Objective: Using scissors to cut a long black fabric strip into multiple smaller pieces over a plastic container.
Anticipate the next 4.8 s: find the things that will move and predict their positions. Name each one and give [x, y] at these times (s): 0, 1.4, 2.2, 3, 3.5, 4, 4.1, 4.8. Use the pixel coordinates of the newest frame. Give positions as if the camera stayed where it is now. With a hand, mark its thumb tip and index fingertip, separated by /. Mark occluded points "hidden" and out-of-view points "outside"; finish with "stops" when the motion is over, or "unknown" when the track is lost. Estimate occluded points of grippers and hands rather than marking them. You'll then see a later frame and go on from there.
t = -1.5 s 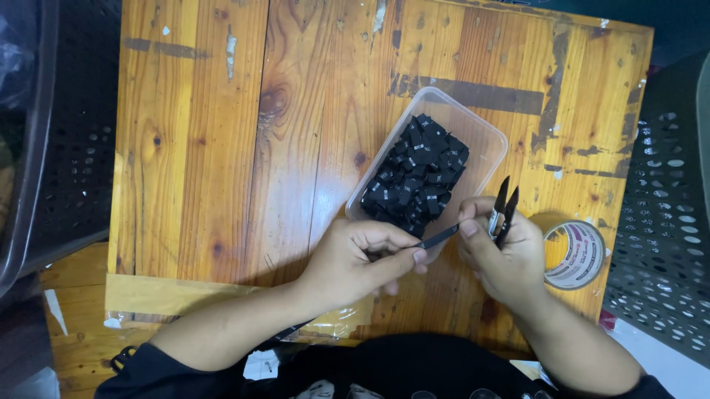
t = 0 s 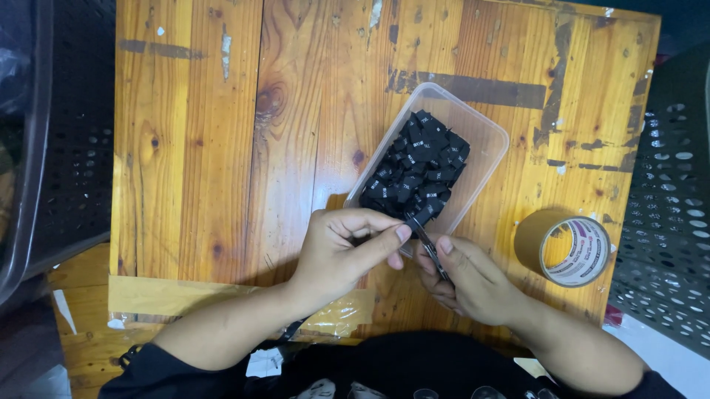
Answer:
black thread-snip scissors: [428, 246] [428, 245] [425, 242] [426, 240] [469, 213] [483, 244] [479, 250] [521, 227]
long black fabric strip: [413, 223] [412, 223] [412, 222] [412, 224] [392, 212] [428, 252] [428, 256] [448, 253]
clear plastic container of black fabric pieces: [429, 167] [429, 167] [429, 167] [429, 167] [438, 179] [448, 178] [448, 178] [436, 213]
left hand: [407, 231]/[416, 229] [410, 233]/[416, 232] [405, 230]/[414, 227] [406, 231]/[414, 227] [387, 217]/[394, 211] [422, 258]/[433, 258] [427, 265]/[439, 263] [417, 271]/[428, 265]
right hand: [445, 234]/[425, 279] [442, 230]/[432, 276] [440, 230]/[433, 276] [445, 229]/[435, 273] [469, 217]/[472, 239] [433, 263]/[435, 245] [429, 261]/[433, 251] [489, 225]/[489, 224]

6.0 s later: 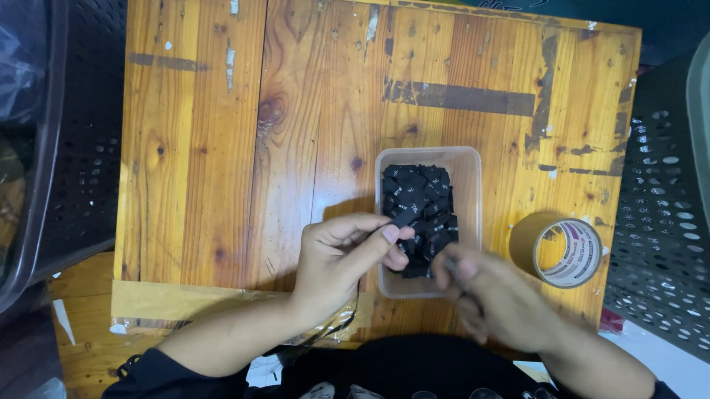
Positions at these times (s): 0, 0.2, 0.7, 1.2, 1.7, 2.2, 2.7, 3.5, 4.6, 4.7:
black thread-snip scissors: [450, 267] [436, 264] [433, 265] [428, 259] [428, 259] [429, 258] [428, 258] [489, 231] [440, 267] [440, 267]
long black fabric strip: [402, 222] [410, 226] [416, 243] [417, 247] [418, 247] [416, 246] [416, 246] [436, 256] [413, 232] [414, 237]
left hand: [395, 234]/[405, 226] [400, 242]/[414, 233] [409, 255]/[420, 251] [409, 258]/[420, 253] [410, 257]/[420, 252] [409, 257]/[420, 251] [409, 255]/[421, 252] [423, 271]/[430, 273] [402, 245]/[409, 268] [406, 250]/[418, 258]
right hand: [464, 263]/[444, 294] [448, 265]/[438, 300] [445, 261]/[440, 300] [443, 263]/[444, 300] [441, 261]/[442, 298] [442, 259]/[446, 297] [439, 258]/[447, 295] [454, 248]/[450, 255] [450, 260]/[435, 294] [449, 260]/[438, 294]

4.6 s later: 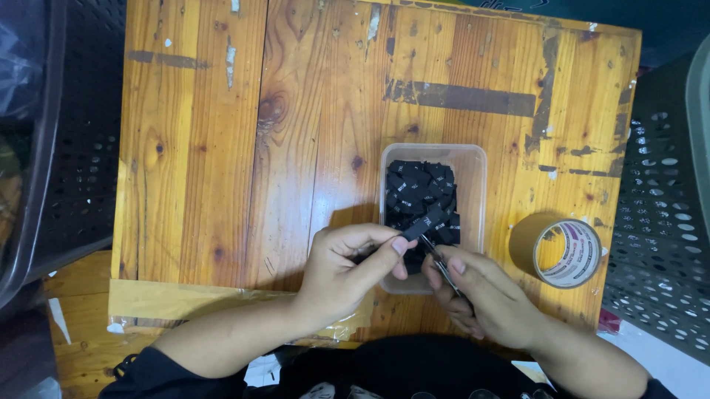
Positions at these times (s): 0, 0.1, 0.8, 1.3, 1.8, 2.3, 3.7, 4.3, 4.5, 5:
black thread-snip scissors: [442, 266] [442, 266] [436, 261] [433, 261] [433, 260] [432, 260] [441, 257] [486, 249] [496, 226] [484, 248]
long black fabric strip: [415, 231] [416, 236] [419, 246] [418, 244] [419, 245] [419, 246] [416, 241] [433, 266] [441, 256] [418, 234]
left hand: [404, 243]/[411, 266] [408, 248]/[420, 257] [413, 254]/[425, 264] [413, 253]/[421, 263] [414, 251]/[421, 266] [415, 255]/[423, 264] [414, 250]/[422, 263] [429, 281]/[439, 279] [424, 274]/[437, 271] [409, 251]/[418, 255]
right hand: [452, 259]/[436, 293] [451, 259]/[439, 293] [445, 257]/[445, 296] [445, 257]/[448, 294] [444, 256]/[449, 294] [442, 254]/[448, 293] [452, 247]/[446, 285] [446, 263]/[443, 258] [464, 245]/[458, 249] [492, 240]/[449, 265]

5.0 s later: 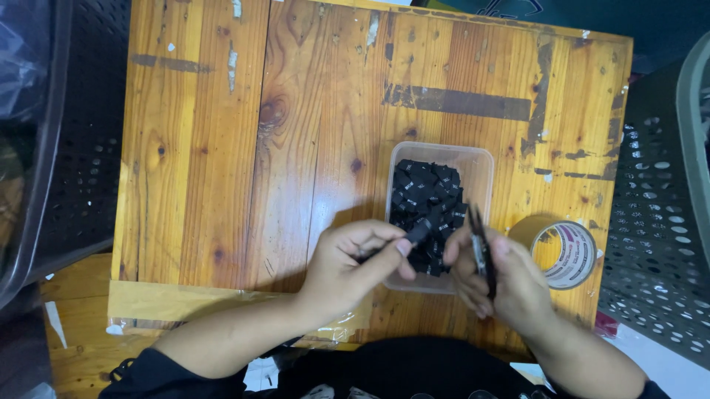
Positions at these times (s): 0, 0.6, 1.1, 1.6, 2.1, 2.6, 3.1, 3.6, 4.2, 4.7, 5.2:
black thread-snip scissors: [480, 247] [437, 267] [435, 264] stops
right hand: [488, 239]/[446, 265] [447, 258]/[442, 299] [446, 258]/[446, 296] [444, 257]/[450, 296] stops

